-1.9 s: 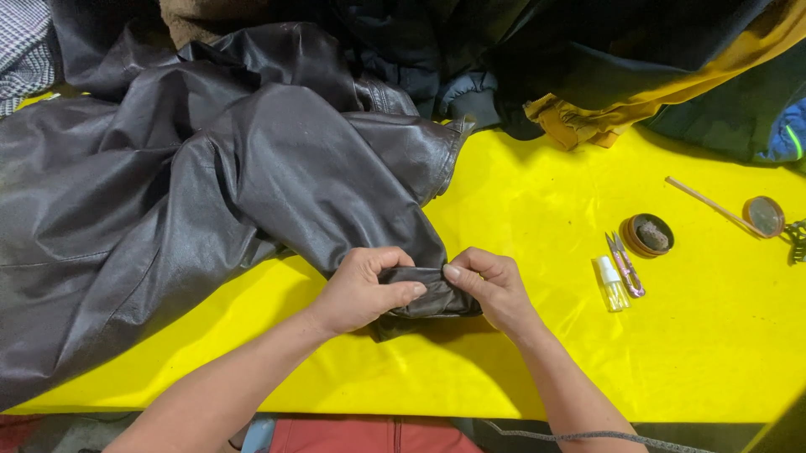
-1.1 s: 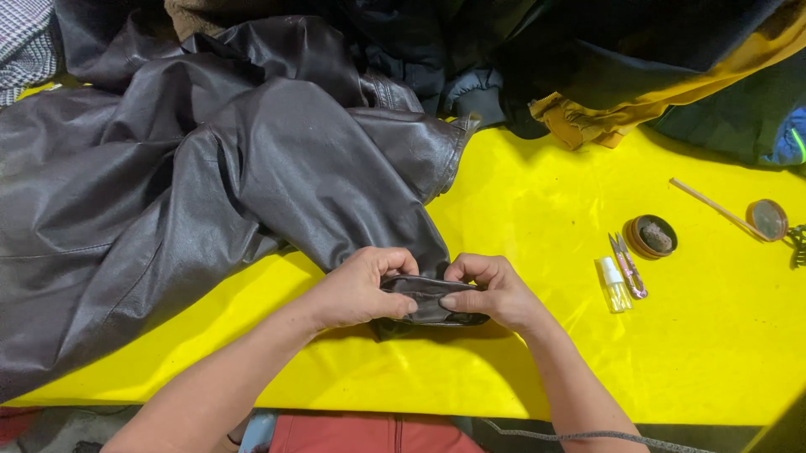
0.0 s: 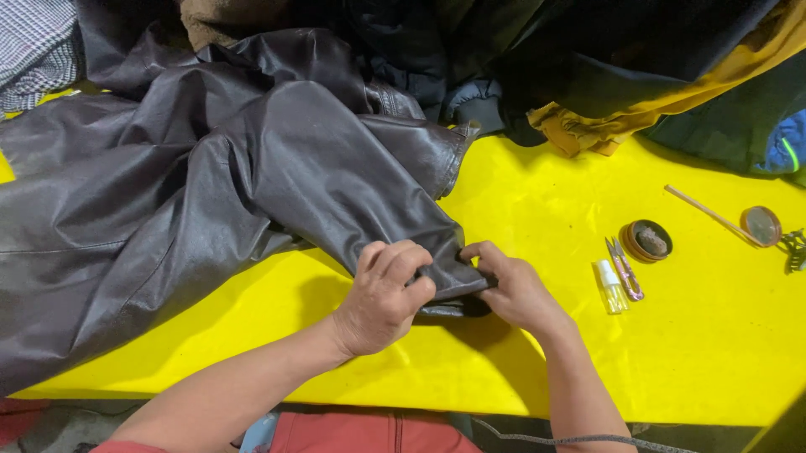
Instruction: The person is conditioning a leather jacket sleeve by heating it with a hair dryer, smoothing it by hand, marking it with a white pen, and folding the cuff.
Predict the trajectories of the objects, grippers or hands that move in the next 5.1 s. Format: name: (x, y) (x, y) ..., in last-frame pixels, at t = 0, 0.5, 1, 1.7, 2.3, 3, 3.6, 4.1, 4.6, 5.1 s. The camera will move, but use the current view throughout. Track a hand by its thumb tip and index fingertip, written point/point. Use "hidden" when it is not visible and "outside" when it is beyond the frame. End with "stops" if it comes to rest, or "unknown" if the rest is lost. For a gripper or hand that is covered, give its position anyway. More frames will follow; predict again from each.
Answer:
left hand: (427, 283)/(422, 293) (423, 285)/(428, 288) (412, 277)/(417, 270) (399, 265)/(421, 252) (409, 254)/(408, 253) (411, 273)/(426, 244) (416, 268)/(411, 271) (431, 280)/(426, 265) (442, 274)/(435, 265) (438, 283)/(444, 278)
right hand: (485, 288)/(469, 255) (480, 299)/(478, 239) (478, 281)/(478, 274) (470, 271)/(463, 267) (498, 262)/(492, 258) (493, 256)/(482, 248) (479, 274)/(477, 265) (472, 262)/(466, 266) (470, 271)/(456, 254) (472, 281)/(452, 241)

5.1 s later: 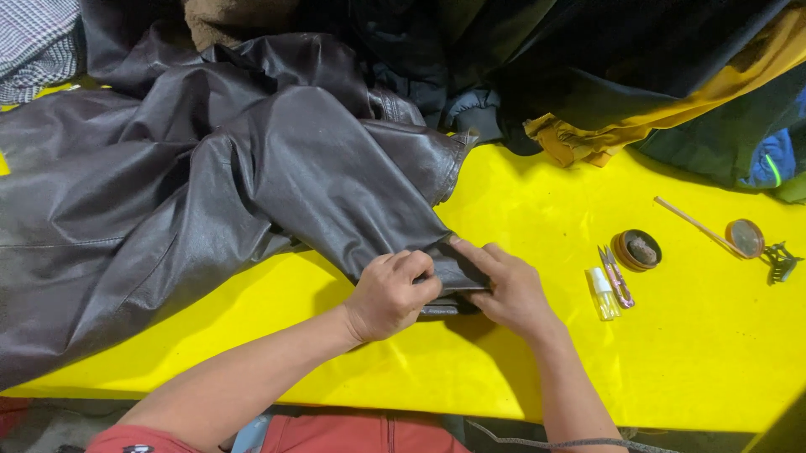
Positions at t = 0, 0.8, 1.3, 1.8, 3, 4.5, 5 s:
small gray applicator wad: (642, 250) (642, 250) (642, 250) (642, 250) (642, 250) (458, 274) (501, 259)
left hand: (437, 285)/(444, 280) (443, 286)/(446, 280) (432, 284)/(433, 290) (421, 325)/(439, 313) (432, 314)/(442, 283) (440, 333)/(437, 261) (435, 331)/(430, 257)
right hand: (470, 283)/(452, 244) (473, 274)/(449, 251) (485, 281)/(473, 253) (501, 302)/(483, 300) (464, 315)/(462, 274) (492, 281)/(479, 274) (499, 268)/(499, 256)

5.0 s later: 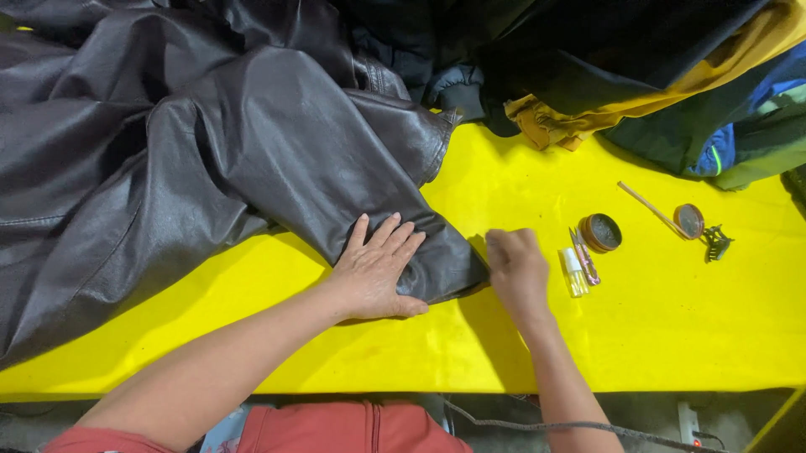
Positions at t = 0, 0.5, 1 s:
small gray applicator wad: (490, 239) (488, 239) (467, 220)
right hand: (484, 248)/(484, 236) (482, 251)/(480, 239) (460, 229)/(458, 216)

